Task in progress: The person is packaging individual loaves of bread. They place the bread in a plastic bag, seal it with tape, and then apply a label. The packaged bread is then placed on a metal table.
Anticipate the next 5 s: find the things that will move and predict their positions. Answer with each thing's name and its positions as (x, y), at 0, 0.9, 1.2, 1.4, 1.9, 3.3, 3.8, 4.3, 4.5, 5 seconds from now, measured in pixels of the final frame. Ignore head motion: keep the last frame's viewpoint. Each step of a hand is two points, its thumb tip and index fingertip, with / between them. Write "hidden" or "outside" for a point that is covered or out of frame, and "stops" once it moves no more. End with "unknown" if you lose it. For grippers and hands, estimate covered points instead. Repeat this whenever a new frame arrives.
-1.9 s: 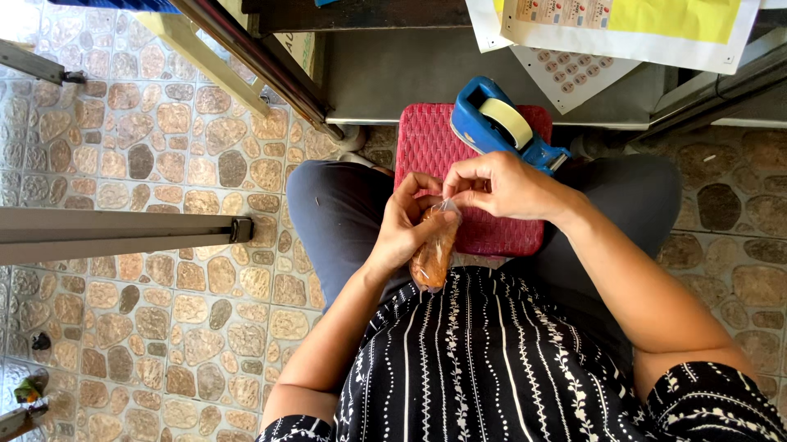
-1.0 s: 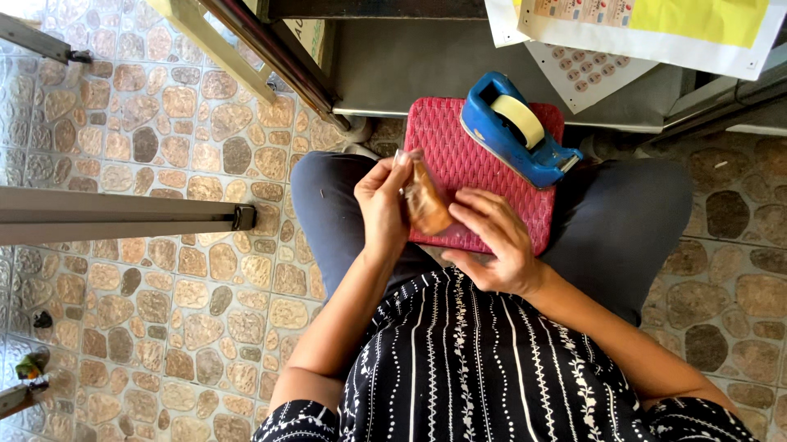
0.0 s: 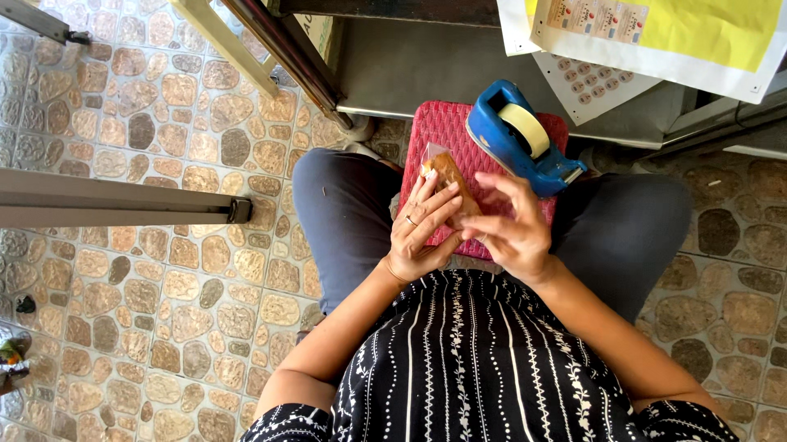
dark-topped bread loaf in clear bag: (450, 188) (448, 192) (451, 190) (460, 191) (462, 200) (468, 203) (471, 206) (468, 202) stops
strip of clear tape: hidden hidden hidden hidden hidden hidden (507, 227) (494, 236) stops
left hand: (471, 226)/(462, 202) (476, 234)/(483, 206) (477, 235)/(489, 209) (478, 237)/(495, 213) (477, 241)/(490, 236) (472, 260)/(489, 254) (474, 270)/(489, 262) (483, 256)/(501, 252) (481, 256)/(501, 252) (485, 248)/(498, 247)
right hand: (461, 234)/(464, 224) (465, 238)/(466, 233) (465, 237)/(464, 224) (476, 238)/(470, 235) (521, 243)/(516, 240) (604, 183)/(623, 188) (518, 237)/(524, 238) (500, 236)/(505, 239) stops

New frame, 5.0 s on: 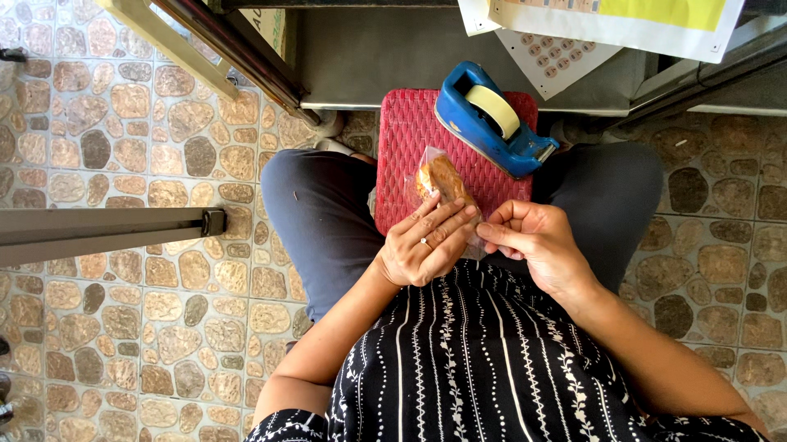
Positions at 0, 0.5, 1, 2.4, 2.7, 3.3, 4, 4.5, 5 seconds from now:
yellow label sheet with white border: (615, 17) (615, 17) (615, 17) (615, 17) outside (569, 4) outside outside outside
small beige label sticker: hidden hidden hidden hidden hidden hidden hidden (519, 13) (499, 121)
left hand: (464, 243)/(478, 240) (468, 241)/(479, 230) (444, 240)/(430, 202) (393, 140)/(383, 173) (443, 77)/(444, 102) outside/(494, 15) (482, 20)/(486, 21) (482, 10)/(488, 7) (391, 90)/(391, 81)
right hand: (481, 228)/(486, 232) (480, 237)/(486, 216) (466, 222)/(454, 222) outside outside outside (504, 32)/(492, 6) (513, 1)/outside (511, 92)/(509, 90)

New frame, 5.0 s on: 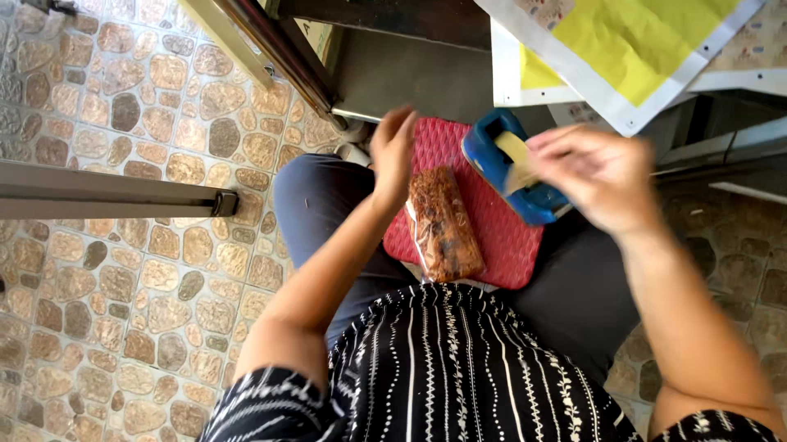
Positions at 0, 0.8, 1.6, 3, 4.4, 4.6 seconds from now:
dark-topped bread loaf in clear bag: (443, 225) (439, 224) (435, 230) outside outside outside
small beige label sticker: (520, 178) (435, 228) (437, 238) hidden hidden hidden
left hand: (422, 120)/(423, 111) (403, 247)/(411, 235) (395, 232)/(410, 237) outside outside outside
right hand: (537, 154)/(536, 152) (439, 213)/(439, 210) (415, 244)/(462, 186) outside outside unknown

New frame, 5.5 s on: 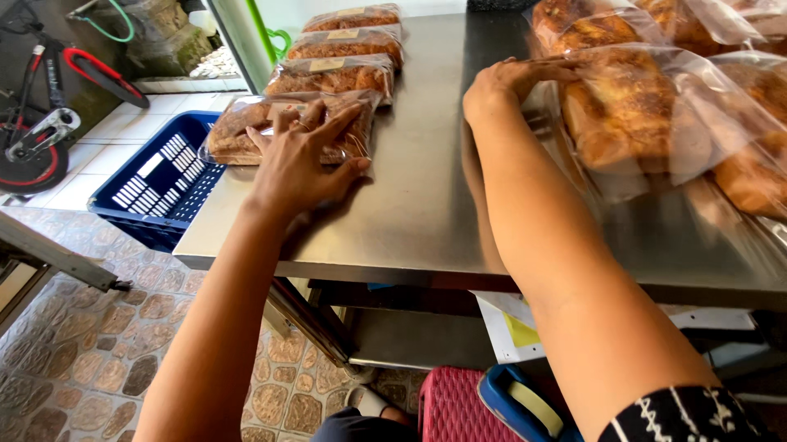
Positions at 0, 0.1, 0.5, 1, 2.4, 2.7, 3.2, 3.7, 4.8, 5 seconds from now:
golden bread loaf in clear bag: (619, 110) (622, 111) (781, 138) (598, 318) outside outside outside outside outside outside
left hand: (367, 162)/(355, 103) (368, 160)/(356, 103) (393, 198)/(380, 157) (442, 364)/(551, 316) (404, 424)/(434, 419) outside outside outside outside outside
right hand: (493, 95)/(510, 57) (497, 89)/(517, 57) (553, 153)/(610, 96) (544, 371)/(557, 302) outside outside outside outside outside outside

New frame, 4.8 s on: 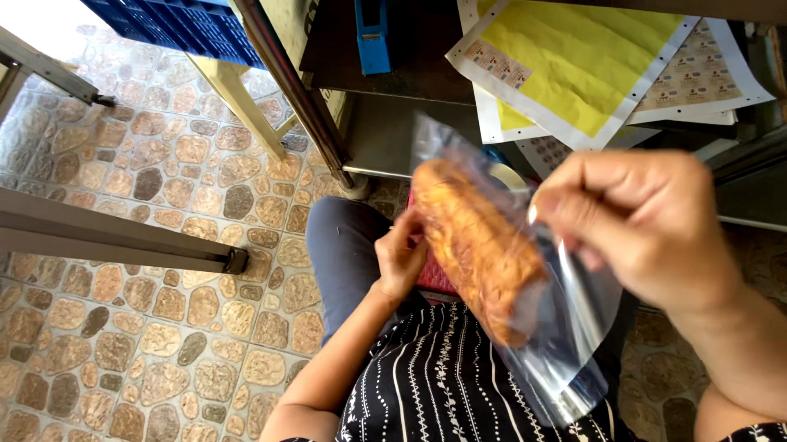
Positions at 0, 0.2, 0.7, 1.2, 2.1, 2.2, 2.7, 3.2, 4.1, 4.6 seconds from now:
golden bread loaf in clear bag: (478, 250) (452, 229) (458, 221) (448, 229) (462, 241) (464, 237) (482, 232) (491, 240) (460, 251) (463, 237)
left hand: (428, 239)/(437, 224) (441, 223)/(441, 203) (420, 217)/(432, 199) (400, 217)/(424, 199) (377, 219)/(407, 214) (396, 220)/(400, 217) (419, 216)/(415, 192) (428, 207)/(426, 206) (396, 252)/(389, 251) (400, 225)/(392, 226)
right hand: (550, 195)/(545, 225) (512, 226)/(516, 258) (579, 230)/(577, 237) (557, 245)/(551, 242) (552, 221)/(546, 218) (553, 221)/(547, 217) (563, 242)/(559, 240) (575, 247)/(567, 242) (519, 290)/(513, 294) (509, 273)/(506, 281)

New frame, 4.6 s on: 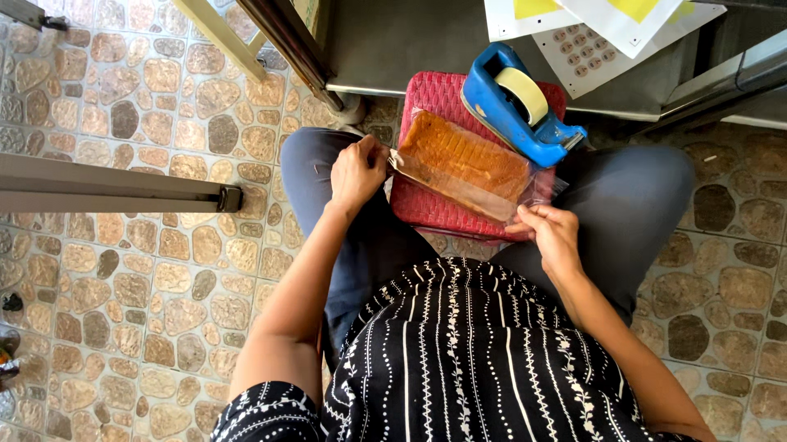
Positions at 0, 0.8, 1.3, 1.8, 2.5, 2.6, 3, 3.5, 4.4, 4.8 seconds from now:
golden bread loaf in clear bag: (464, 166) (460, 166) (461, 168) (461, 165) (456, 166) (455, 167) (449, 167) (448, 165) (451, 171) (360, 194)
strip of clear tape: hidden hidden hidden (580, 150) (594, 144) (600, 150) (465, 177) (444, 183) hidden hidden
left hand: (389, 155)/(380, 157) (461, 230)/(454, 197) (462, 233)/(459, 195) (462, 230)/(459, 195) (461, 230)/(458, 191) (461, 231)/(457, 192) (461, 232)/(456, 194) (462, 234)/(457, 195) (415, 173)/(405, 173) (329, 163)/(318, 137)
right hand: (517, 206)/(512, 215) (532, 216)/(530, 216) (555, 123)/(562, 118) (594, 157)/(591, 156) (596, 143)/(611, 146) (612, 153)/(626, 157) (468, 172)/(484, 168) (449, 179)/(465, 178) (471, 154)/(483, 160) (400, 207)/(394, 205)

